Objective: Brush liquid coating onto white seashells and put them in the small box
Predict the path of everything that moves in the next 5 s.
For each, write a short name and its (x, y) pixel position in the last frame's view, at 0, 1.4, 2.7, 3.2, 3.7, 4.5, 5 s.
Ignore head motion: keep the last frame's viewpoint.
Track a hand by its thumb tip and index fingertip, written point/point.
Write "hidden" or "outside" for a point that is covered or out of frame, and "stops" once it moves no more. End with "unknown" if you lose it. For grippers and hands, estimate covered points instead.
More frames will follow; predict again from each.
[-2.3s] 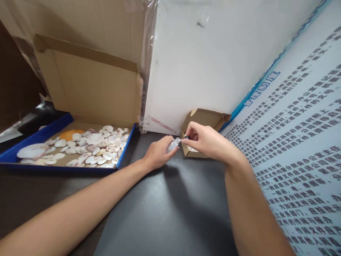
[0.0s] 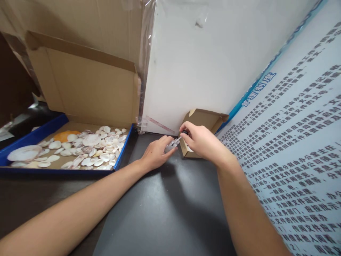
small clear bottle: (172, 146) (172, 145) (171, 145) (170, 145) (171, 144) (166, 140) (166, 142)
black cap with applicator brush: (183, 134) (183, 135) (177, 133) (176, 134) (179, 136) (197, 128) (198, 128)
left hand: (176, 148)/(175, 145) (176, 148)/(174, 145) (175, 147)/(173, 143) (175, 146)/(172, 145) (175, 146)/(172, 145) (169, 143)/(167, 143) (163, 150)/(163, 144)
right hand: (183, 134)/(181, 134) (181, 129)/(183, 141) (172, 130)/(172, 132) (174, 137)/(171, 138) (177, 140)/(175, 139) (199, 126)/(194, 127) (198, 130)/(192, 129)

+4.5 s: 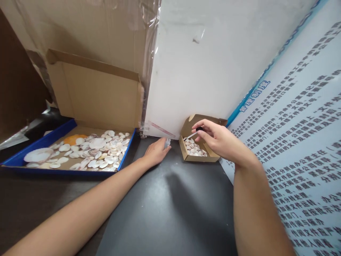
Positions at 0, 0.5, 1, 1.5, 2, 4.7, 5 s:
black cap with applicator brush: (195, 133) (196, 133) (179, 159) (176, 166) (175, 168) (173, 169) (172, 169)
left hand: (170, 147)/(168, 147) (164, 153)/(164, 148) (165, 169)/(162, 166) (165, 166)/(162, 164) (165, 168)/(164, 166) (103, 155)/(106, 158) unknown
right hand: (197, 131)/(193, 132) (196, 135)/(191, 133) (184, 159)/(179, 157) (178, 167)/(176, 167) (177, 170)/(176, 170) stops

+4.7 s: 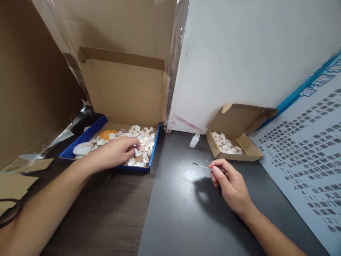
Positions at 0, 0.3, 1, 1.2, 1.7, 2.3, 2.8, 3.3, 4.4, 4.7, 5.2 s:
black cap with applicator brush: (206, 168) (206, 168) (206, 168) (205, 168) (205, 169) (206, 170) (206, 170) (205, 169) (213, 164) (212, 169) (210, 171)
right hand: (212, 167)/(209, 170) (212, 167)/(209, 170) (212, 167)/(209, 171) (212, 168)/(209, 171) (211, 168)/(208, 172) (212, 169)/(209, 174) (212, 169)/(209, 173) (211, 169)/(208, 173) (220, 166)/(213, 167) (217, 171)/(212, 171) (217, 173)/(212, 173)

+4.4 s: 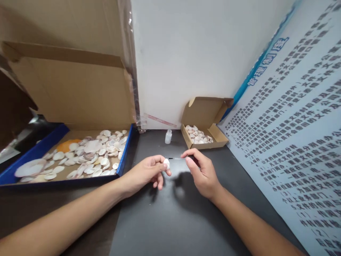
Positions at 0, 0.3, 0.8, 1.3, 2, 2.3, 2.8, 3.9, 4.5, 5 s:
black cap with applicator brush: (182, 158) (180, 163) (178, 164) (182, 162) (181, 166) stops
right hand: (187, 159)/(183, 160) (185, 164)/(180, 165) (184, 165)/(180, 167) (185, 164)/(183, 167) (182, 168)/(179, 170) (183, 167)/(180, 169) stops

